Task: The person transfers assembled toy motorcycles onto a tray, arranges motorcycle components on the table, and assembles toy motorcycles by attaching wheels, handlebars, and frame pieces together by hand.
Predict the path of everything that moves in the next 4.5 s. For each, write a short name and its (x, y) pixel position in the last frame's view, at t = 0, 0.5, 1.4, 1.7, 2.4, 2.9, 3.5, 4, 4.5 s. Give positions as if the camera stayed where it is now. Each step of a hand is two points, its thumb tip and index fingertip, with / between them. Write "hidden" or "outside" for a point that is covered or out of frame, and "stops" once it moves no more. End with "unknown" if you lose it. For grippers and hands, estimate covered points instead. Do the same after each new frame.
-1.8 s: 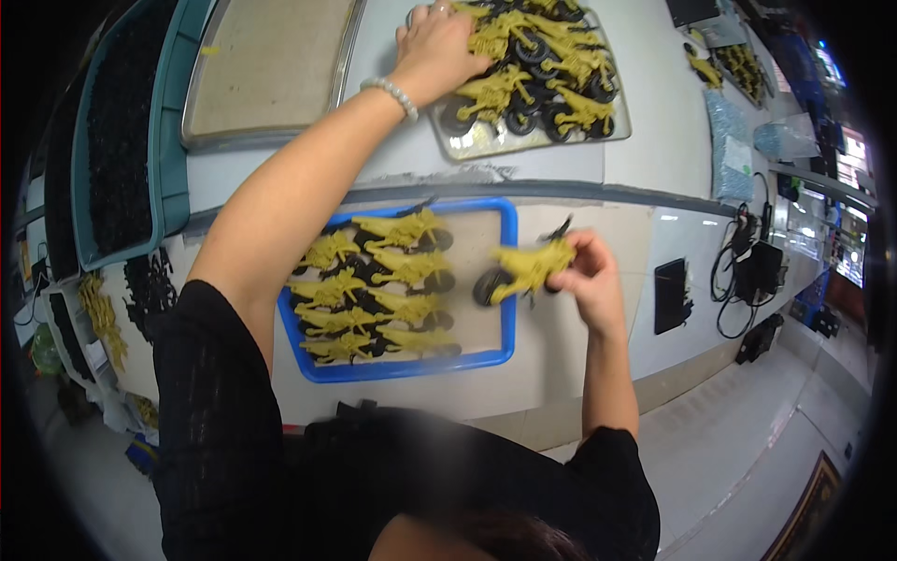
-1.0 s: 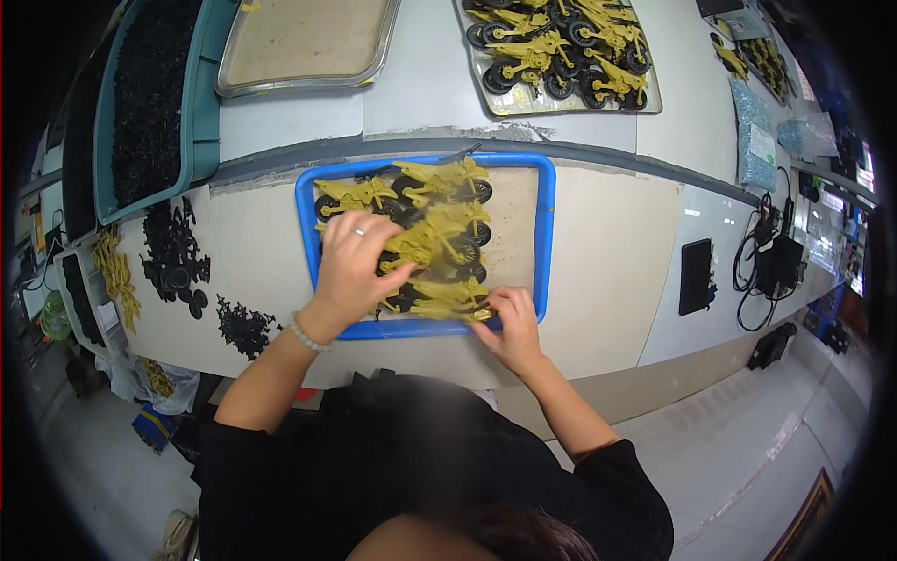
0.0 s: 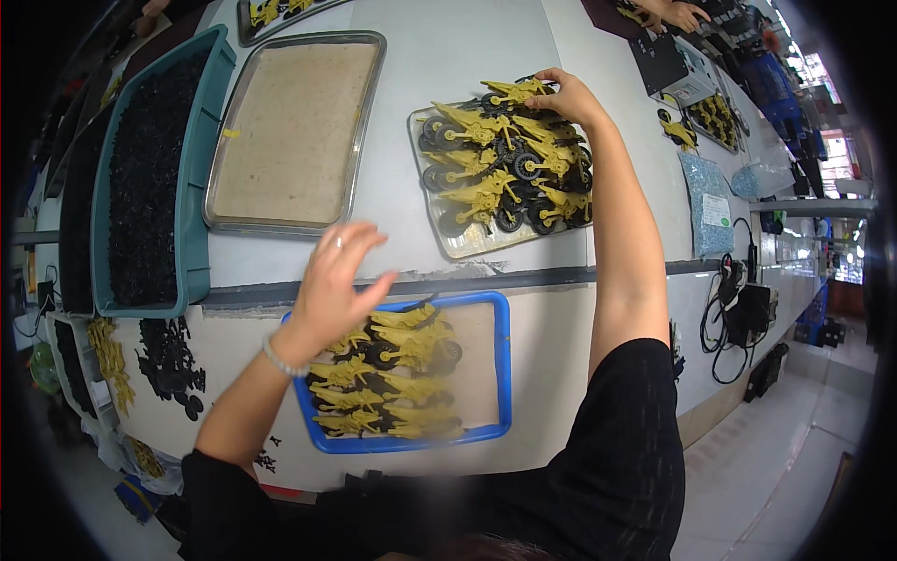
yellow toy motorcycle: (516, 94) (528, 87) (634, 295) (607, 329) (490, 319) (482, 329) stops
yellow toy motorcycle: (472, 125) (485, 129) (456, 154) (439, 202) (344, 364) (329, 334) stops
yellow toy motorcycle: hidden hidden hidden hidden hidden (551, 170) (551, 159) (507, 329) (370, 393)
left hand: (390, 275)/(379, 239) (467, 145)/(464, 116) (432, 176)/(432, 171) (403, 199)/(442, 222) (337, 386)/(329, 356) (316, 349)/(308, 323) (310, 337)/(303, 301) (461, 343)/(483, 316) (351, 413)/(342, 386)
right hand: (525, 106)/(535, 74) (545, 95)/(552, 63) (617, 283)/(558, 218) (609, 324)/(536, 264) (514, 320)/(531, 281) (533, 286)/(548, 246) (564, 164)/(579, 132) (519, 376)/(517, 390) (576, 198)/(605, 174)

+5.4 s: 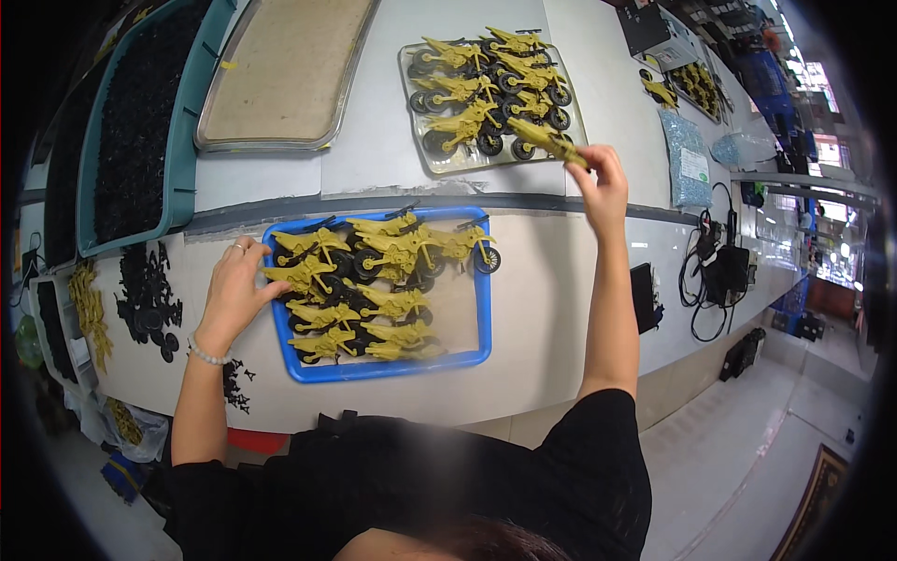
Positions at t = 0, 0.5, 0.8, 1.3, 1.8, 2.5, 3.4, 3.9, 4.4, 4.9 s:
yellow toy motorcycle: (549, 142) (472, 282) (462, 314) (473, 283) stops
yellow toy motorcycle: hidden hidden hidden hidden (531, 75) (543, 85) (477, 320) (473, 307) stops
yellow toy motorcycle: (464, 123) (464, 123) (464, 123) (464, 123) (464, 123) (464, 123) (464, 123) (472, 129) (490, 238) (468, 335)
left hand: (279, 286)/(266, 253) (438, 301)/(454, 253) (453, 343)/(441, 315) (412, 329)/(405, 293) (415, 317)/(411, 294) (413, 288)/(409, 265) (424, 168)/(414, 142) (458, 149)/(444, 133) (457, 259)/(471, 246) (421, 333)/(419, 308)
right hand: (568, 166)/(576, 154) (499, 305)/(508, 278) (487, 313)/(487, 296) (486, 283)/(488, 272) (525, 206)/(534, 193) (548, 88)/(567, 67) (485, 327)/(495, 299) (509, 173)/(522, 145) (499, 251)/(512, 224) (476, 349)/(494, 322)

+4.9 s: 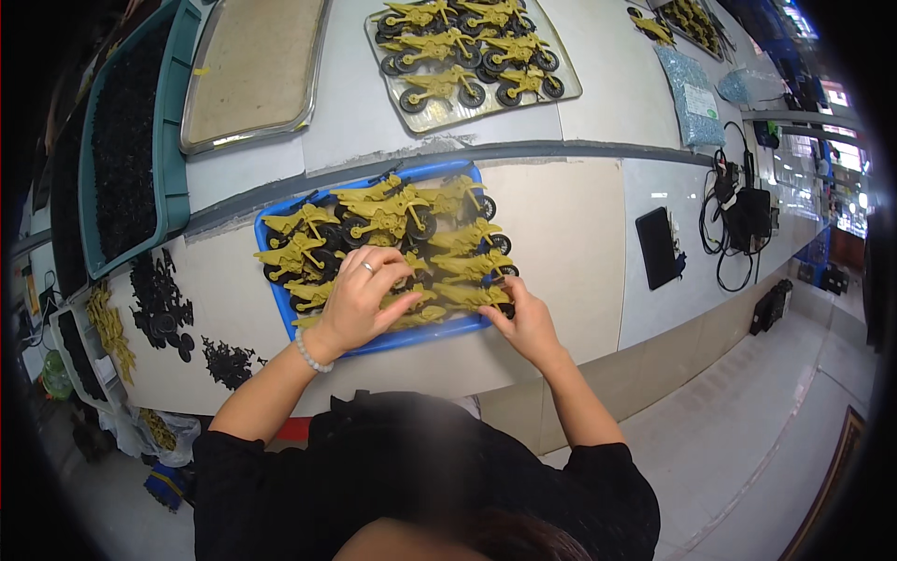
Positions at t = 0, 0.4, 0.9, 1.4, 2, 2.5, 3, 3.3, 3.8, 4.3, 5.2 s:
yellow toy motorcycle: (433, 45) (433, 45) (437, 49) (454, 107) (316, 199) (311, 282) stops
yellow toy motorcycle: (517, 48) (517, 48) (519, 54) (531, 150) (488, 218) (456, 226) (394, 254) (385, 261) stops
yellow toy motorcycle: (440, 84) (440, 84) (440, 84) (440, 84) (440, 84) (440, 84) (440, 84) (440, 84) (396, 96) (373, 86) (294, 332)
yellow toy motorcycle: (528, 81) (528, 81) (528, 81) (528, 81) (528, 81) (528, 81) (528, 81) (528, 81) (524, 83) (540, 90) (474, 191)
left hand: (416, 298)/(409, 272) (418, 84)/(406, 54) (422, 68)/(408, 46) (402, 135)/(405, 127) (299, 219)/(288, 206) (298, 289)/(290, 276) (292, 289)/(284, 276) (278, 269)/(260, 252) (378, 125)/(389, 94) (377, 113)/(383, 110) (278, 337)/(283, 315)
right hand: (481, 310)/(499, 281) (542, 112)/(554, 100) (528, 62)/(535, 48) (547, 173)/(563, 166) (509, 231)/(520, 196) (475, 227)/(479, 204) (416, 262)/(427, 241) (446, 202)/(453, 188) (532, 87)/(554, 66) (553, 108)/(565, 86) (487, 197)/(508, 182)

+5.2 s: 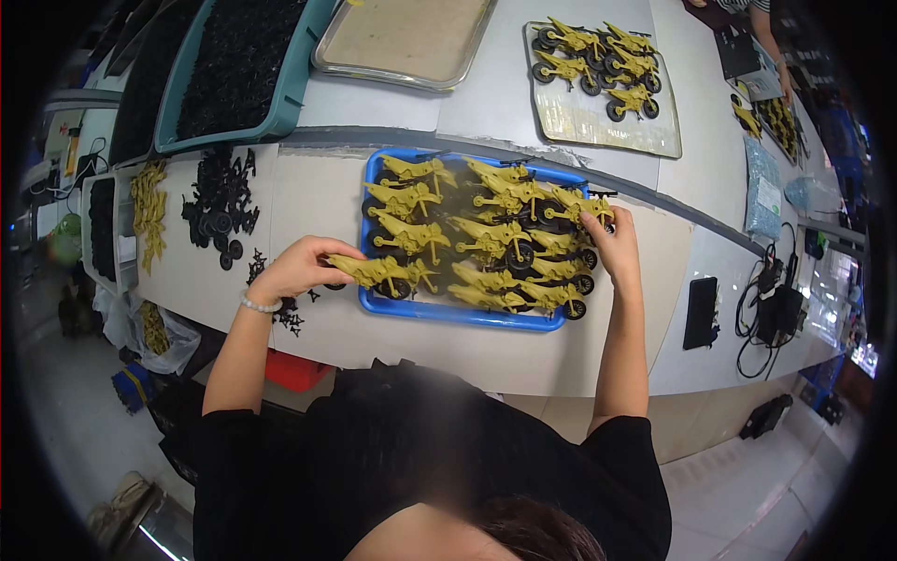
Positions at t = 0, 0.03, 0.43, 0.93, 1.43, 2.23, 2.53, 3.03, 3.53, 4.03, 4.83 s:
yellow toy motorcycle: (378, 272) (381, 276) (394, 283) stops
yellow toy motorcycle: hidden hidden (560, 68) (560, 68) (558, 73) (555, 104) (543, 113) (582, 113) (482, 134) (442, 211) (483, 210)
yellow toy motorcycle: (632, 98) (632, 98) (632, 98) (625, 101) (618, 116) (627, 143) (634, 158) (651, 191) (604, 240) (568, 240) (570, 241)
yellow toy motorcycle: hidden hidden hidden hidden hidden (555, 78) (555, 78) (555, 78) (555, 78) (555, 78) (578, 110)
yellow toy motorcycle: hidden hidden hidden hidden (667, 81) (667, 81) (667, 81) (667, 81) (667, 81) (667, 81) (621, 103)
left hand: (349, 275)/(360, 256) (354, 280)/(366, 261) (374, 294)/(375, 269) (507, 110)/(498, 86) (550, 90)/(533, 67) (541, 92)/(537, 99) (541, 107)/(531, 114) (548, 111)/(563, 103) (463, 150)/(460, 127) (427, 222)/(426, 201) (563, 136)/(544, 105)
right hand: (582, 216)/(599, 211) (581, 215)/(598, 210) (578, 212)/(599, 198) (637, 93)/(658, 95) (625, 120)/(632, 129) (639, 159)/(634, 155) (633, 200)/(637, 184) (641, 232)/(650, 221) (613, 254)/(614, 233) (580, 251)/(594, 232) (623, 112)/(645, 103)

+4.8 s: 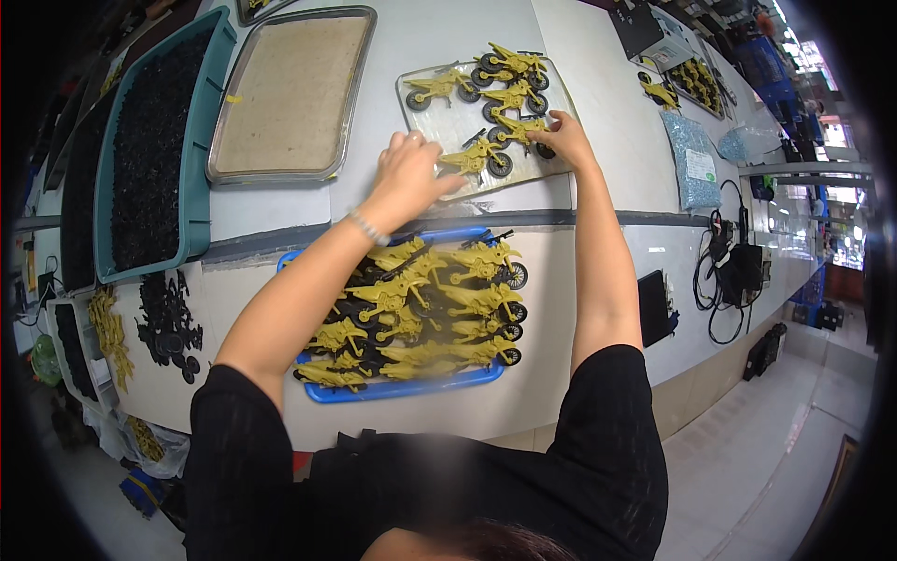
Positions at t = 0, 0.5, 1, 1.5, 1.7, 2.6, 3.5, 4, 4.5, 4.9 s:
yellow toy motorcycle: (474, 156) (477, 160) (471, 218) (394, 362) (405, 360) (406, 344) stops
yellow toy motorcycle: (521, 130) (559, 151) (598, 277) (515, 354) (492, 352) (485, 334) stops
yellow toy motorcycle: (439, 87) (439, 87) (439, 87) (439, 87) (439, 87) (439, 87) (428, 110) (415, 230) (385, 292) (301, 328)
yellow toy motorcycle: (513, 97) (513, 97) (513, 97) (513, 97) (513, 97) (513, 97) (501, 129) (510, 162) (519, 274) (500, 324)
left hand: (462, 189)/(438, 161) (470, 182)/(450, 161) (429, 227)/(439, 218) (378, 370)/(371, 351) (392, 372)/(382, 351) (420, 162)/(406, 133) (420, 126)/(404, 115) (379, 234)/(385, 228) (329, 293)/(337, 285) (287, 330)/(281, 303)
right hand: (530, 135)/(552, 116) (553, 166)/(569, 152) (585, 277)/(611, 282) (528, 350)/(539, 328) (504, 352)/(519, 334) (544, 123)/(556, 111) (510, 133)/(523, 135) (525, 173)/(525, 169) (552, 278)/(559, 264) (530, 325)/(525, 302)

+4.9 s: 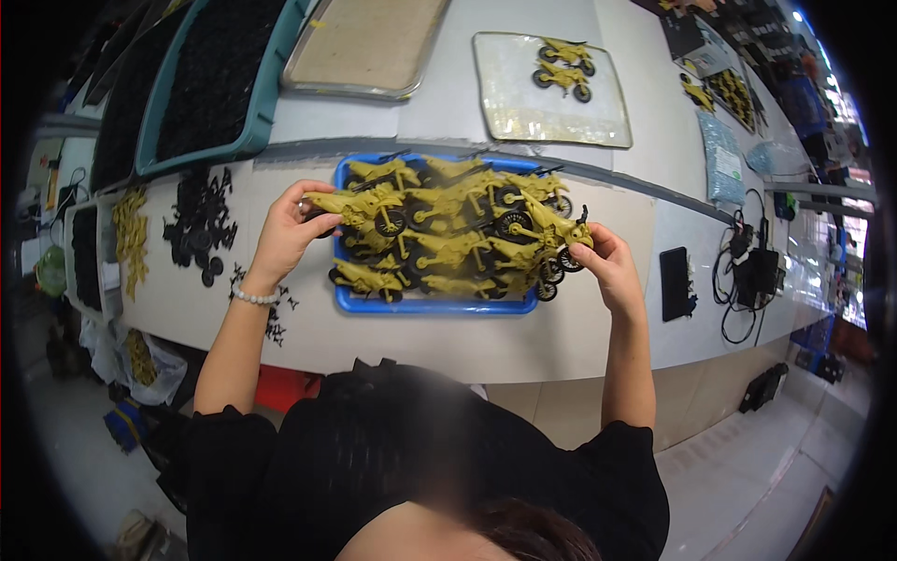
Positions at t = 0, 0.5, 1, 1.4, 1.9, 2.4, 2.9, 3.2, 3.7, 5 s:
yellow toy motorcycle: (357, 208) (362, 247) (365, 246) stops
yellow toy motorcycle: (549, 230) (511, 292) (495, 292) (511, 293) (499, 294) stops
yellow toy motorcycle: (562, 77) (562, 77) (562, 77) (562, 77) (562, 77) (552, 83) (586, 118) (601, 132) (628, 195) (528, 233)
yellow toy motorcycle: (566, 53) (566, 53) (566, 53) (566, 53) (566, 53) (566, 53) (571, 86) (565, 82) (550, 122) (379, 184)
left hand: (337, 216)/(336, 191) (341, 254)/(340, 231) (349, 254)/(340, 227) (351, 297)/(345, 251) (371, 302)/(365, 256) (525, 59)/(513, 39) (568, 96)/(554, 71) (552, 99)/(544, 75) (504, 117)/(517, 111) (360, 206)/(359, 174)
right hand: (572, 246)/(568, 228) (534, 305)/(536, 286) (528, 306)/(538, 290) (531, 309)/(543, 295) (587, 176)/(595, 168) (556, 95)/(573, 95) (586, 143)/(594, 130) (607, 171)/(613, 163) (620, 227)/(645, 219) (540, 249)/(557, 232)

